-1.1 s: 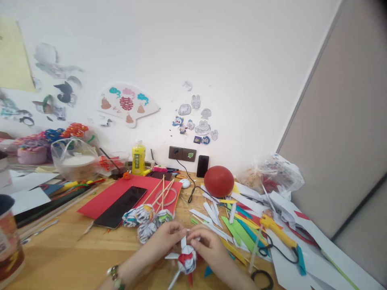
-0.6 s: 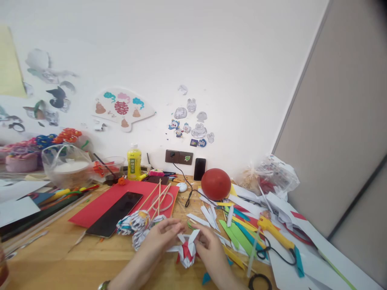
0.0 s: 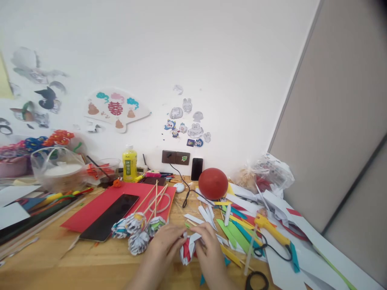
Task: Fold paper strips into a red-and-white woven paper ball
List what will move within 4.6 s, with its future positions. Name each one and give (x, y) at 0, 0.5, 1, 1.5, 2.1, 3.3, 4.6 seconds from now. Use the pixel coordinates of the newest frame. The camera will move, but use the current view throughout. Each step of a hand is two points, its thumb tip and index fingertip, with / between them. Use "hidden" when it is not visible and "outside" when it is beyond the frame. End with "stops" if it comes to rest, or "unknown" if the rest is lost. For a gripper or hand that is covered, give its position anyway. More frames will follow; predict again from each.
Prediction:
red-and-white woven paper ball: (188, 251) (185, 252) (186, 251) (187, 253) (185, 256) (184, 277) (185, 270)
left hand: (186, 238)/(191, 233) (184, 234)/(189, 239) (182, 239)/(189, 236) (185, 239)/(188, 236) (185, 239)/(183, 240) (191, 257)/(184, 255) (189, 241)/(181, 249)
right hand: (200, 244)/(187, 232) (199, 234)/(190, 230) (192, 240)/(188, 239) (190, 242)/(185, 239) (191, 241)/(189, 246) (183, 263)/(188, 252) (188, 250)/(182, 253)

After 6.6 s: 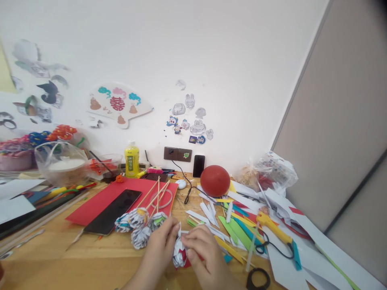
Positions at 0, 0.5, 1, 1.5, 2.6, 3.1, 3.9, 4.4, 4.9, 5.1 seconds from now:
red-and-white woven paper ball: (180, 255) (180, 255) (181, 253) (177, 236) (175, 262) (186, 230) (187, 251) (190, 251) (189, 252) (190, 246)
left hand: (179, 224)/(180, 233) (180, 227)/(180, 238) (181, 226)/(181, 237) (179, 220)/(174, 227) (170, 218)/(172, 223) (181, 220)/(183, 221) (188, 234)/(192, 230) (187, 236)/(187, 239) (189, 238)/(187, 242) (188, 237)/(189, 235)
right hand: (189, 250)/(178, 243) (186, 255)/(177, 240) (187, 252)/(179, 237) (194, 229)/(193, 218) (189, 257)/(184, 239) (191, 234)/(193, 222) (191, 239)/(189, 230) (194, 238)/(193, 235) (195, 239)/(195, 239) (195, 236)/(194, 243)

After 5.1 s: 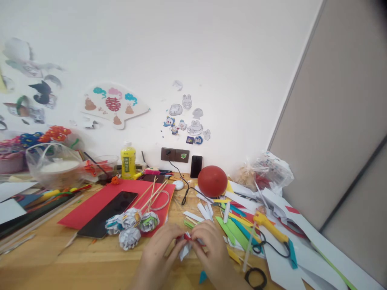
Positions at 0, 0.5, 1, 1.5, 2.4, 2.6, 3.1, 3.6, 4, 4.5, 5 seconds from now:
red-and-white woven paper ball: (186, 248) (187, 249) (185, 268) (186, 262) (181, 262) (181, 264) (179, 261) (177, 258) (177, 258) (175, 265) (176, 263)
left hand: (184, 238)/(185, 237) (184, 241)/(185, 247) (190, 249)/(183, 253) (187, 235)/(187, 239) (182, 233)/(178, 245) (183, 235)/(180, 250) (179, 232)/(177, 246) (176, 228)/(177, 241) (177, 230)/(180, 240) (180, 232)/(178, 248) (178, 232)/(179, 246)
right hand: (192, 238)/(190, 245) (192, 239)/(189, 242) (189, 254)/(189, 248) (190, 245)/(187, 245) (185, 250)/(181, 246) (184, 248)/(182, 242) (184, 254)/(178, 255) (184, 255)/(175, 242) (184, 256)/(177, 243) (179, 264)/(173, 256) (180, 262)/(175, 248)

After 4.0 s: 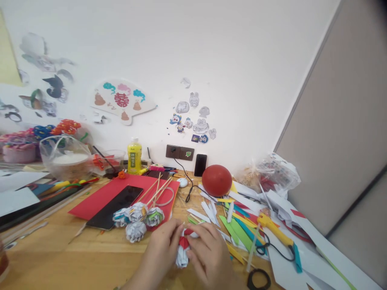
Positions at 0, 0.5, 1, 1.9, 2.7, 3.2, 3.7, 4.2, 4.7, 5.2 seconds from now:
red-and-white woven paper ball: (183, 253) (180, 260) (181, 258) (180, 258) (179, 249) (177, 242) (177, 240) (187, 240) (194, 250) (189, 246)
left hand: (182, 226)/(185, 236) (185, 228)/(183, 244) (184, 228)/(184, 242) (182, 226)/(181, 240) (178, 223)/(179, 234) (175, 218)/(176, 228) (178, 216)/(174, 227) (187, 227)/(184, 222) (189, 238)/(190, 228) (187, 234)/(190, 233)
right hand: (190, 252)/(183, 239) (185, 259)/(179, 251) (186, 257)/(181, 244) (185, 260)/(178, 246) (187, 254)/(177, 237) (188, 261)/(177, 239) (199, 244)/(193, 228) (197, 236)/(197, 234) (194, 234)/(192, 232) (194, 236)/(190, 232)

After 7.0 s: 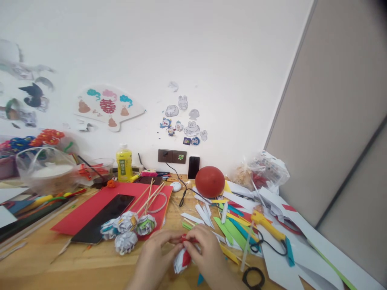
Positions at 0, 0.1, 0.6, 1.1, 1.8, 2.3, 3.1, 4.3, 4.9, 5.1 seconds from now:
red-and-white woven paper ball: (182, 259) (181, 255) (184, 261) (181, 274) (182, 273) (183, 269) (177, 262) (176, 257) (174, 260) (174, 254)
left hand: (183, 242)/(185, 238) (182, 241)/(183, 239) (184, 243)/(180, 251) (186, 253)/(181, 254) (181, 246)/(180, 250) (186, 239)/(179, 251) (178, 235)/(175, 249) (173, 234)/(172, 248) (172, 232)/(169, 247) (172, 229)/(170, 241)
right hand: (187, 240)/(184, 245) (187, 240)/(184, 245) (186, 243)/(186, 245) (182, 254)/(187, 250) (185, 254)/(182, 256) (180, 251)/(177, 257) (179, 260)/(170, 257) (174, 272)/(172, 243) (167, 284)/(169, 243) (171, 272)/(173, 238)

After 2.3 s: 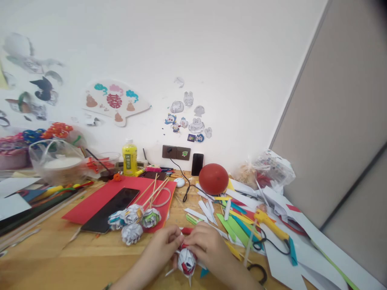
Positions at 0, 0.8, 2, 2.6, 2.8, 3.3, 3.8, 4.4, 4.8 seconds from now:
red-and-white woven paper ball: (187, 261) (182, 255) (181, 249) (179, 252) (179, 246) (179, 237) (179, 256) (188, 236) (184, 248)
left hand: (190, 233)/(183, 244) (183, 229)/(179, 243) (177, 228)/(176, 241) (176, 226)/(174, 240) (177, 223)/(174, 234) (178, 220)/(175, 229) (183, 231)/(185, 235) (184, 232)/(187, 224) (186, 232)/(185, 235)
right hand: (185, 245)/(181, 250) (184, 253)/(176, 249) (179, 263)/(177, 236) (172, 274)/(174, 236) (176, 264)/(178, 232) (180, 252)/(181, 222) (188, 232)/(184, 236) (197, 232)/(191, 229) (191, 236)/(185, 235)

